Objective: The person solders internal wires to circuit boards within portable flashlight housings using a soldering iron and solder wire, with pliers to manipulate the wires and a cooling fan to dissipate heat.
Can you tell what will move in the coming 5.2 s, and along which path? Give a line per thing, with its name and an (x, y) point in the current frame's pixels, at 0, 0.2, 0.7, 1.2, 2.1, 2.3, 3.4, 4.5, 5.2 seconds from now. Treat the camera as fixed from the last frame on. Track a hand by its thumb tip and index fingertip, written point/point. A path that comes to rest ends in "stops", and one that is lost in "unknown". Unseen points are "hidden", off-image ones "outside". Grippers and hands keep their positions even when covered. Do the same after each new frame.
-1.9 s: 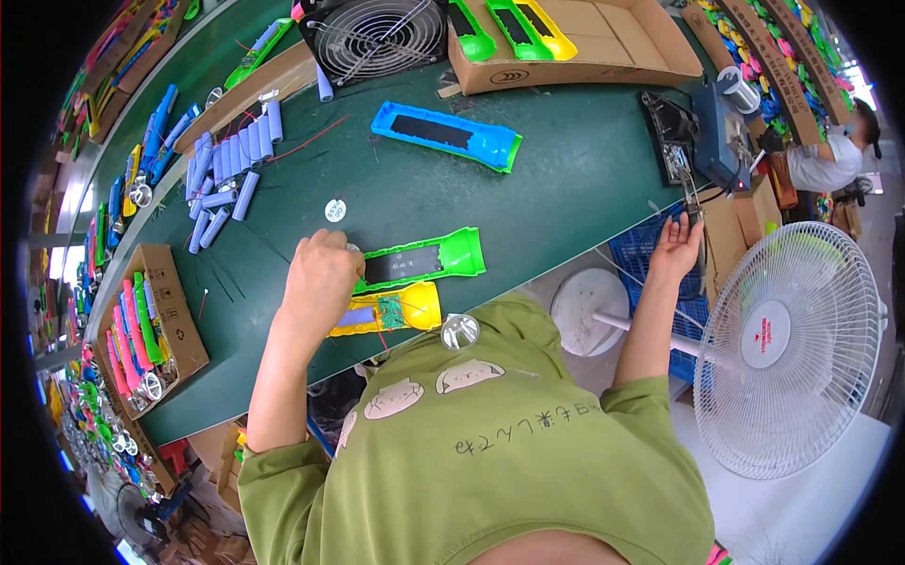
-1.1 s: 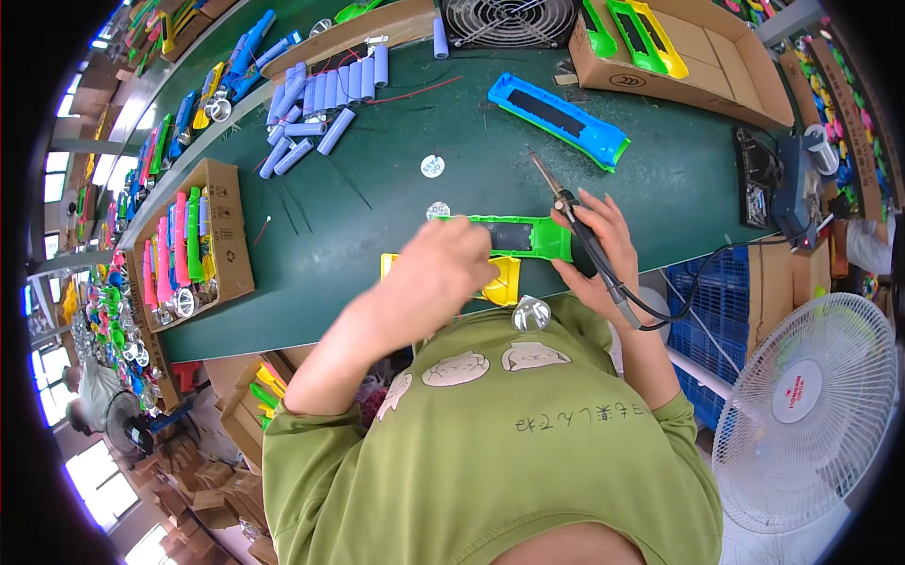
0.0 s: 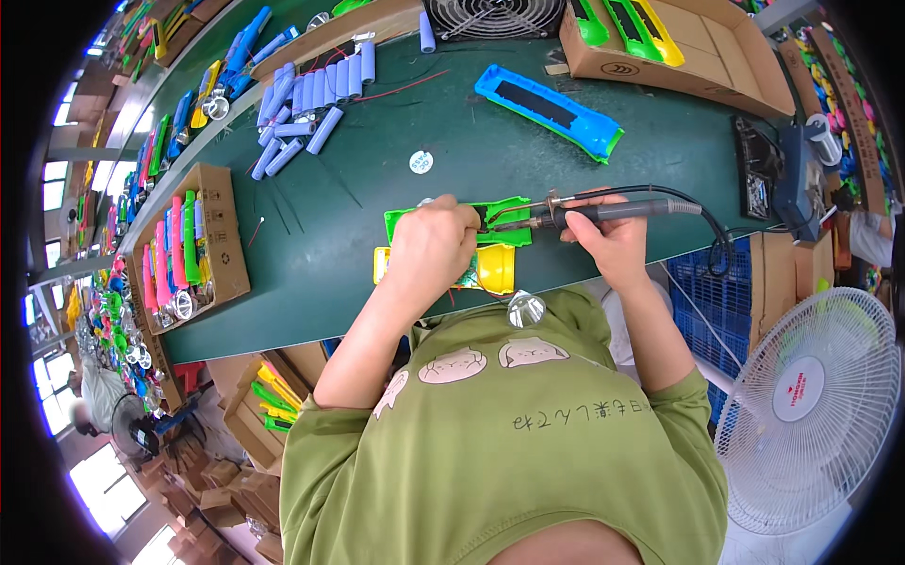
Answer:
soldering iron: (594, 213) (592, 215) (604, 226) (518, 252) (598, 286) (603, 270) (607, 263) (590, 263) (600, 265)
green flashlight cover with solar panel: (474, 220) (473, 221) (476, 217) (473, 219) (462, 191) stops
yellow flashlight body with battery and circuit board: (474, 268) (474, 268) (474, 268) (472, 277) (468, 235) stops
left hand: (465, 228)/(468, 225) (465, 228)/(469, 225) (467, 226)/(468, 222) (467, 233)/(466, 228) (477, 253)/(473, 246) (466, 255)/(461, 249) (462, 252)/(458, 247) stops
right hand: (567, 220)/(570, 203) (565, 219)/(566, 206) (578, 230)/(581, 214) (499, 301)/(510, 231) (563, 285)/(575, 267) (582, 270)/(591, 256) (582, 263)/(591, 244) (565, 263)/(575, 245) (575, 268)/(585, 247)

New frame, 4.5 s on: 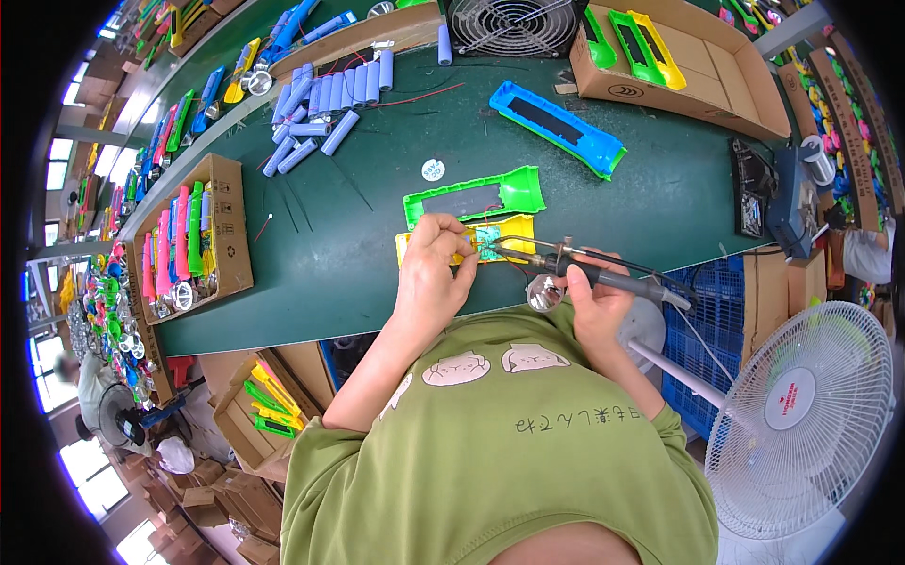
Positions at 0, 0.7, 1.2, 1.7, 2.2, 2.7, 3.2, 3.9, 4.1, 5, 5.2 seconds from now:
soldering iron: (591, 274) (600, 276) (601, 281) (603, 283) (602, 284) (618, 275) (629, 270) (671, 261) (686, 249) (667, 231) (637, 224)
green flashlight cover with solar panel: (472, 199) (472, 199) (472, 199) (472, 199) (472, 199) (472, 199) (468, 201) (464, 205) (477, 248) outside outside
yellow flashlight body with battery and circuit board: (475, 242) (475, 242) (466, 244) (466, 244) (467, 246) (465, 243) (467, 247) (467, 234) (488, 269) outside outside
blue flashlight body with battery and circuit board: hidden hidden hidden hidden hidden hidden (351, 18) (351, 18) (351, 18) (370, 29) (378, 22)
left hand: (470, 257)/(465, 251) (465, 262)/(465, 254) (423, 281)/(425, 265) (466, 275)/(482, 260) (466, 279)/(483, 262) (465, 277)/(481, 260) (419, 216)/(421, 208) (431, 268)/(415, 204) (437, 277)/(425, 255) (388, 25)/(380, 3) (380, 34)/(383, 6)
right hand: (567, 274)/(577, 257) (577, 278)/(586, 259) (573, 284)/(582, 264) (575, 284)/(583, 266) (564, 286)/(576, 267) (589, 272)/(601, 255) (609, 267)/(622, 250) (658, 250)/(668, 238) (673, 242)/(684, 234) (650, 225)/(664, 215) (617, 212)/(630, 197)

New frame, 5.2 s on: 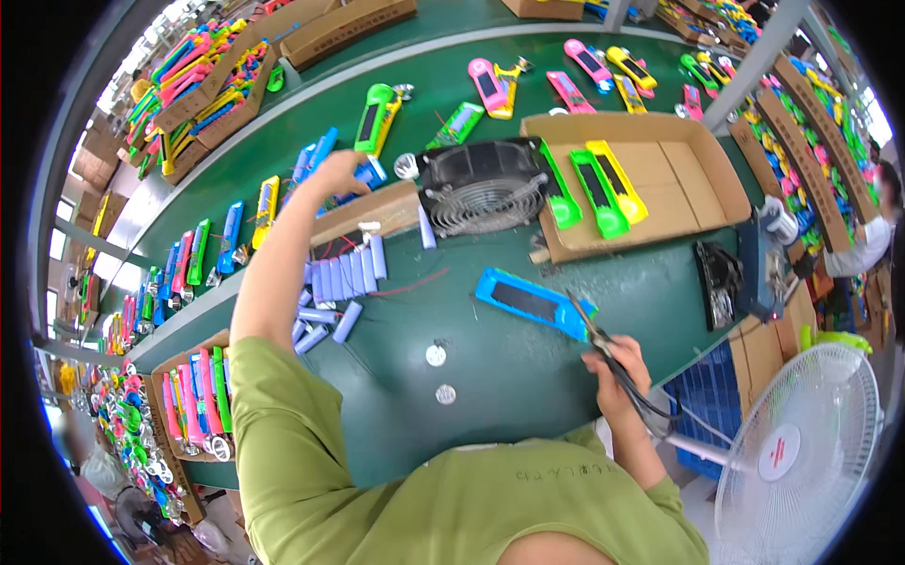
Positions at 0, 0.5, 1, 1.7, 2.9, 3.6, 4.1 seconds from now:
soldering iron: (614, 367) (609, 321) (613, 333) (567, 388) (564, 414) (542, 382) (543, 384)
blue flashlight cover with solar panel: (534, 304) (536, 299) (545, 292) (578, 309) stops
green flashlight cover with solar panel: (588, 314) (588, 314) (588, 314) (497, 354) (493, 396) (485, 390) (487, 391)
blue flashlight body with battery and circuit board: (361, 177) (401, 364) (481, 418) (469, 412) (479, 413) stops
left hand: (365, 192)/(363, 158) (377, 345)/(351, 322) (499, 355)/(509, 341) (500, 430)/(509, 419) (447, 390)/(449, 388) stops
right hand: (597, 359)/(606, 347) (575, 323)/(595, 295) (597, 322)/(609, 305) (552, 387)/(560, 369) (539, 419)/(546, 398) (526, 385)/(526, 376) (531, 387)/(530, 375)

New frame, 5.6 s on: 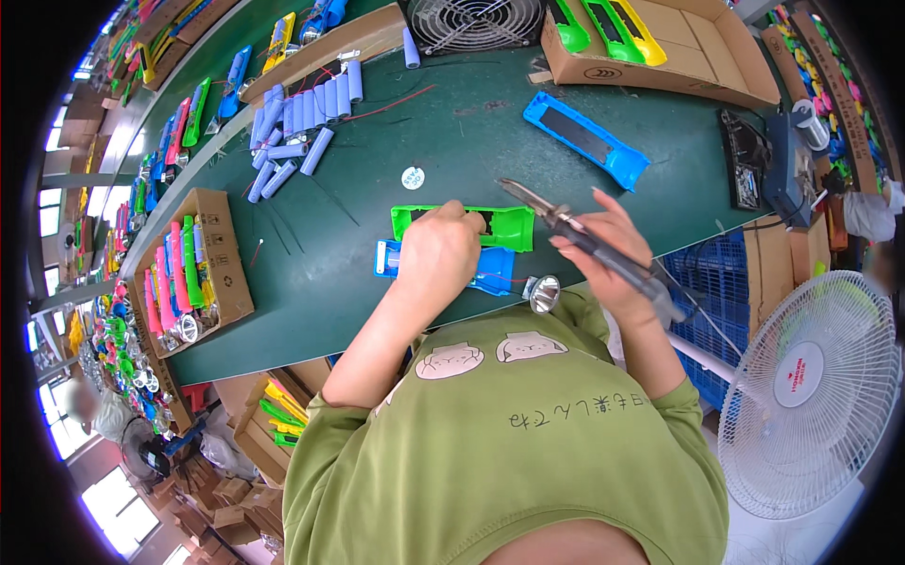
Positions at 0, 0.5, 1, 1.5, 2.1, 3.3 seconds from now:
soldering iron: (591, 244) (594, 225) (605, 238) (523, 260) (552, 224) (594, 277)
green flashlight cover with solar panel: (484, 225) (482, 222) (482, 223) (481, 221) (471, 191) (471, 191)
blue flashlight body with battery and circuit board: (474, 267) (474, 267) (474, 267) (474, 266) (469, 238) (472, 237)
left hand: (470, 234)/(475, 230) (468, 230)/(472, 227) (467, 231)/(470, 226) (469, 231)/(470, 224) (479, 257)/(481, 242) (467, 251)/(463, 248)
right hand: (559, 252)/(571, 224) (569, 230)/(571, 213) (573, 241)/(577, 225) (501, 297)/(511, 228) (522, 258)/(523, 197) (562, 275)/(570, 255)

